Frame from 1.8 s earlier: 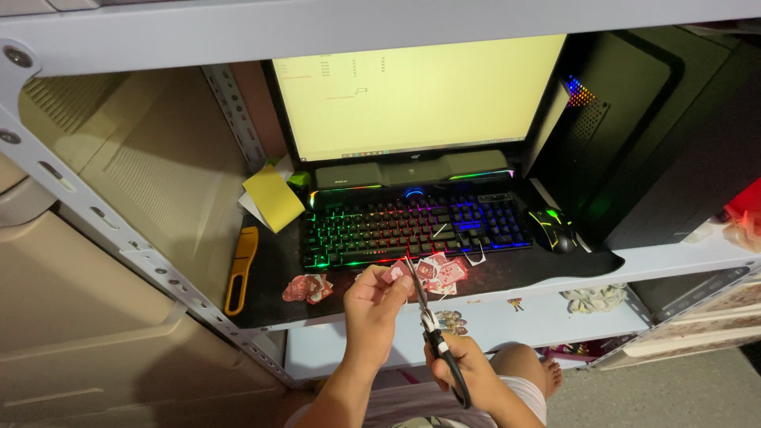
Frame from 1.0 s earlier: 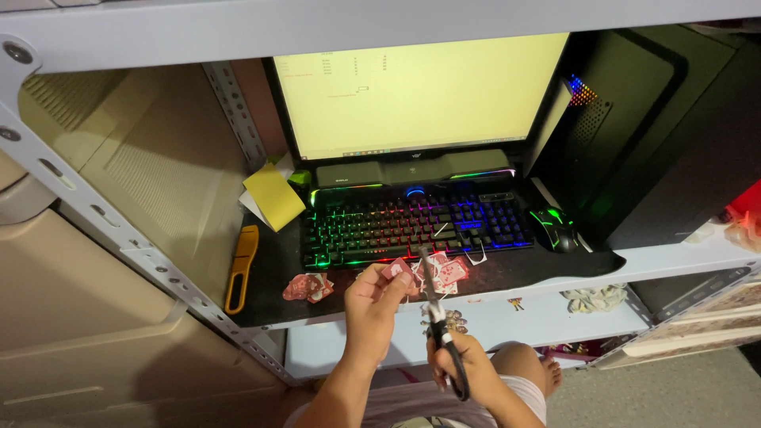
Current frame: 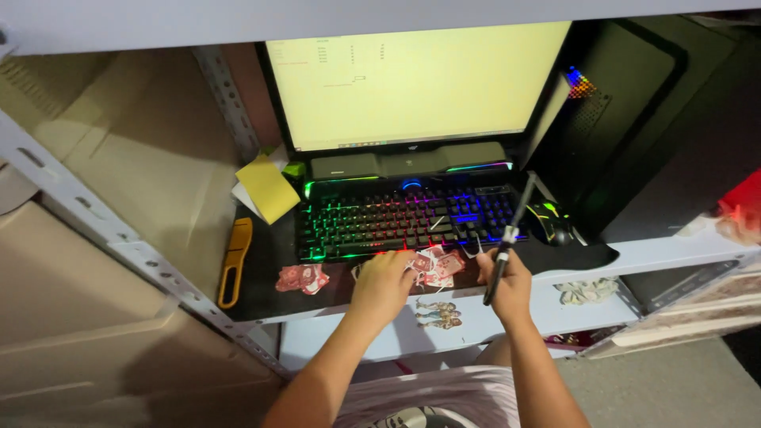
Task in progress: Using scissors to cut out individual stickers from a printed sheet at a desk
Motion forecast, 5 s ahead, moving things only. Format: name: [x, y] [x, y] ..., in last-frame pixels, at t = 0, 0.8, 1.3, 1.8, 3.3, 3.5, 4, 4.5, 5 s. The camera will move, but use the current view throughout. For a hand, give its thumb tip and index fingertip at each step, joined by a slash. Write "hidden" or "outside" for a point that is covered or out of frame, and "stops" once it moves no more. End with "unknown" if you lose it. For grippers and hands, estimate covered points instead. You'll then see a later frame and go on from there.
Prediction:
black and white scissors: [509, 238] [359, 272] [400, 253] [448, 267] [416, 318] stops
red sticker with white border: hidden hidden [283, 273] [350, 224] [383, 267] stops
right hand: [479, 255]/[482, 261] [347, 301]/[359, 305] [383, 281]/[390, 280] [428, 299]/[428, 294] [415, 366]/[405, 361] stops

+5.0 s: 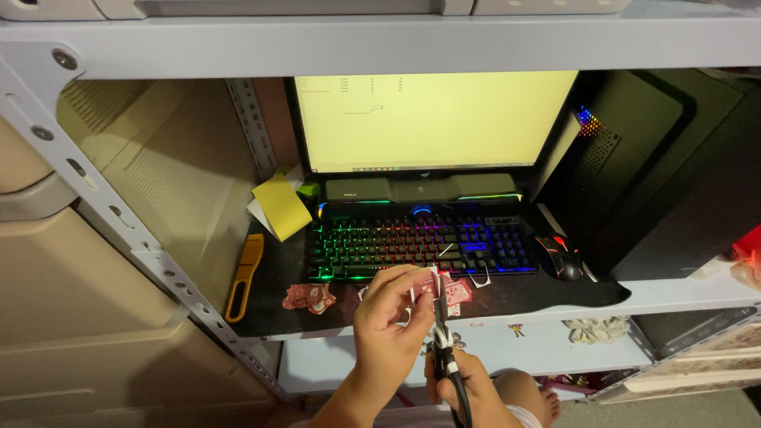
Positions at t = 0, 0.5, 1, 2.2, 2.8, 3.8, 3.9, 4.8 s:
black and white scissors: [444, 338] [441, 337] [442, 336] [429, 327] [436, 319] [432, 326] [430, 336] [433, 342]
red sticker with white border: [424, 284] [423, 284] [424, 283] [408, 273] [398, 278] [400, 280] [402, 281] [410, 289]
left hand: [431, 300]/[429, 274] [429, 301]/[428, 274] [430, 301]/[427, 273] [409, 279]/[411, 266] [394, 277]/[392, 256] [403, 287]/[400, 293] [406, 290]/[399, 296] [415, 299]/[409, 300]
right hand: [444, 385]/[430, 383] [444, 383]/[434, 392] [445, 382]/[435, 394] [423, 350]/[426, 372] [430, 343]/[422, 350] [428, 369]/[418, 360] [430, 380]/[418, 373] [436, 386]/[424, 385]

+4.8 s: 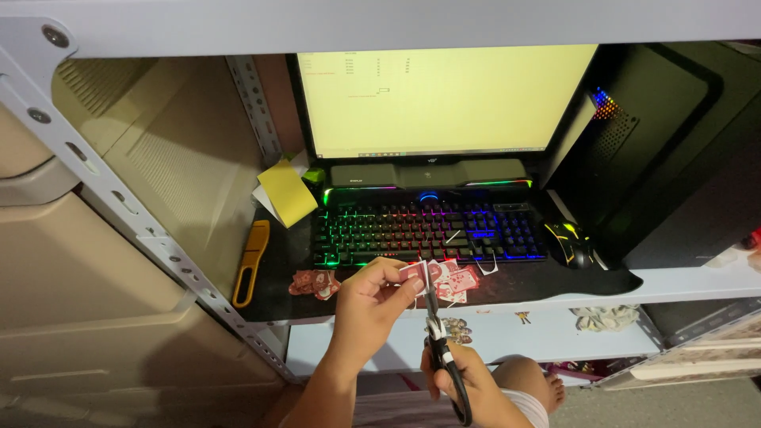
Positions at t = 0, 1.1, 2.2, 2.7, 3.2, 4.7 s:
black and white scissors: [435, 329] [435, 327] [425, 316] [433, 316] [435, 321] [434, 322]
red sticker with white border: [413, 277] [413, 276] [401, 265] [403, 264] [409, 274] [409, 276]
left hand: [417, 287]/[411, 288] [418, 284]/[413, 286] [402, 267]/[403, 265] [402, 268]/[404, 266] [412, 280]/[411, 276] [414, 284]/[413, 277]
right hand: [439, 374]/[426, 373] [437, 369]/[427, 377] [423, 347]/[422, 364] [431, 352]/[422, 356] [442, 360]/[429, 363] [441, 362]/[431, 369]

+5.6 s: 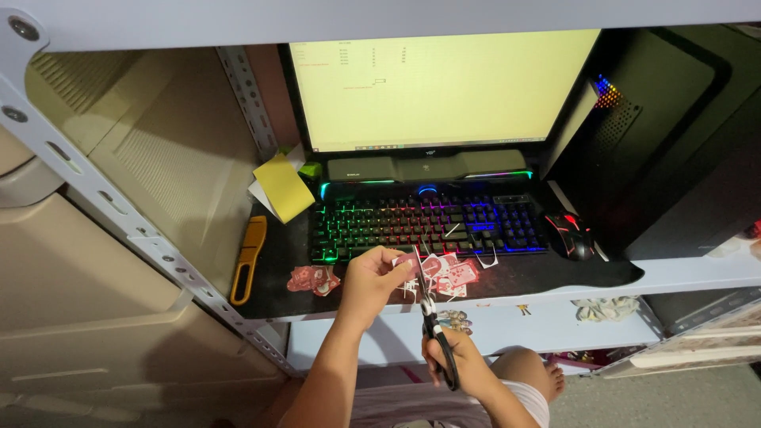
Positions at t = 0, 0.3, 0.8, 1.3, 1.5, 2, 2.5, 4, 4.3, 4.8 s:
red sticker with white border: [405, 264] [396, 261] [407, 263] [422, 277] stops
left hand: [409, 269]/[407, 267] [400, 260]/[406, 250] [406, 271]/[412, 252] [424, 285]/[421, 286] [424, 287]/[420, 291] [426, 289]/[420, 292] [427, 289]/[421, 292] [425, 288]/[420, 290] stops
right hand: [430, 341]/[430, 357] [433, 335]/[429, 351] [438, 351]/[428, 355] [443, 355]/[426, 350] stops

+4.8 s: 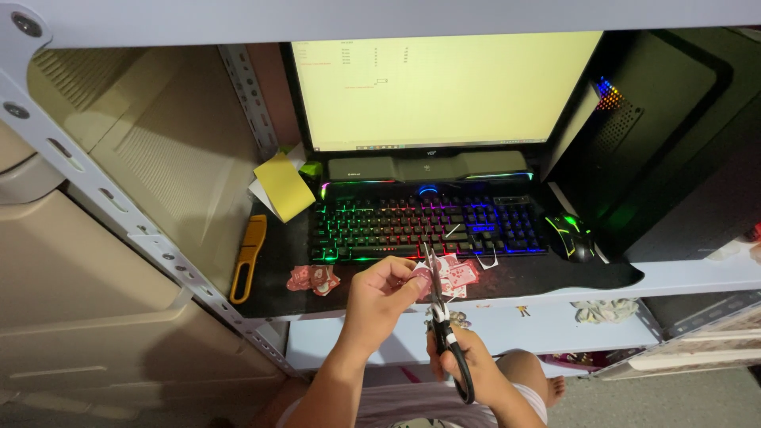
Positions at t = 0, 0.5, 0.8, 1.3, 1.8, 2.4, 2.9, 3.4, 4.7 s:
left hand: [422, 284]/[419, 285] [422, 284]/[418, 286] [420, 284]/[417, 285] [419, 281]/[417, 282] [418, 281]/[416, 280] [415, 278]/[414, 276] stops

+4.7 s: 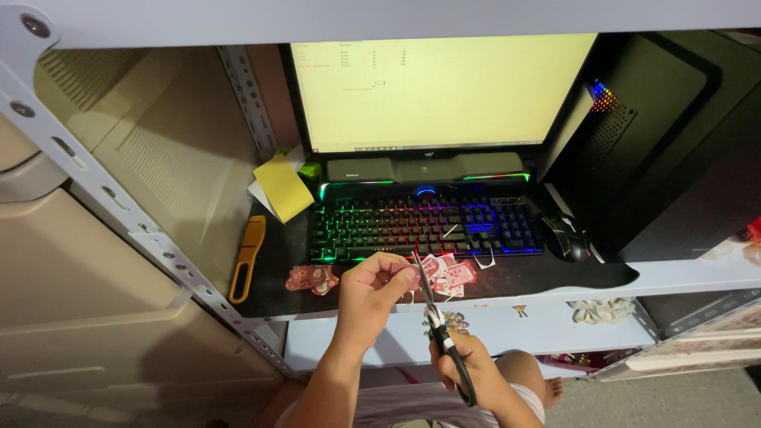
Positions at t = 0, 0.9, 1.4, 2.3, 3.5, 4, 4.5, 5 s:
red sticker with white border: [408, 276] [408, 276] [408, 275] [405, 274] [403, 270] [401, 267] [401, 266] [397, 253]
left hand: [410, 276]/[410, 273] [412, 277]/[412, 273] [411, 276]/[411, 273] [409, 274]/[409, 272] [410, 275]/[409, 273] [410, 275]/[408, 273] [408, 273]/[407, 271] [400, 261]/[401, 256]
right hand: [442, 359]/[439, 367] [441, 358]/[437, 363] [442, 358]/[437, 364] [443, 360]/[440, 368] [441, 359]/[439, 367] [441, 360]/[440, 369] [441, 360]/[440, 369] [442, 343]/[427, 353]

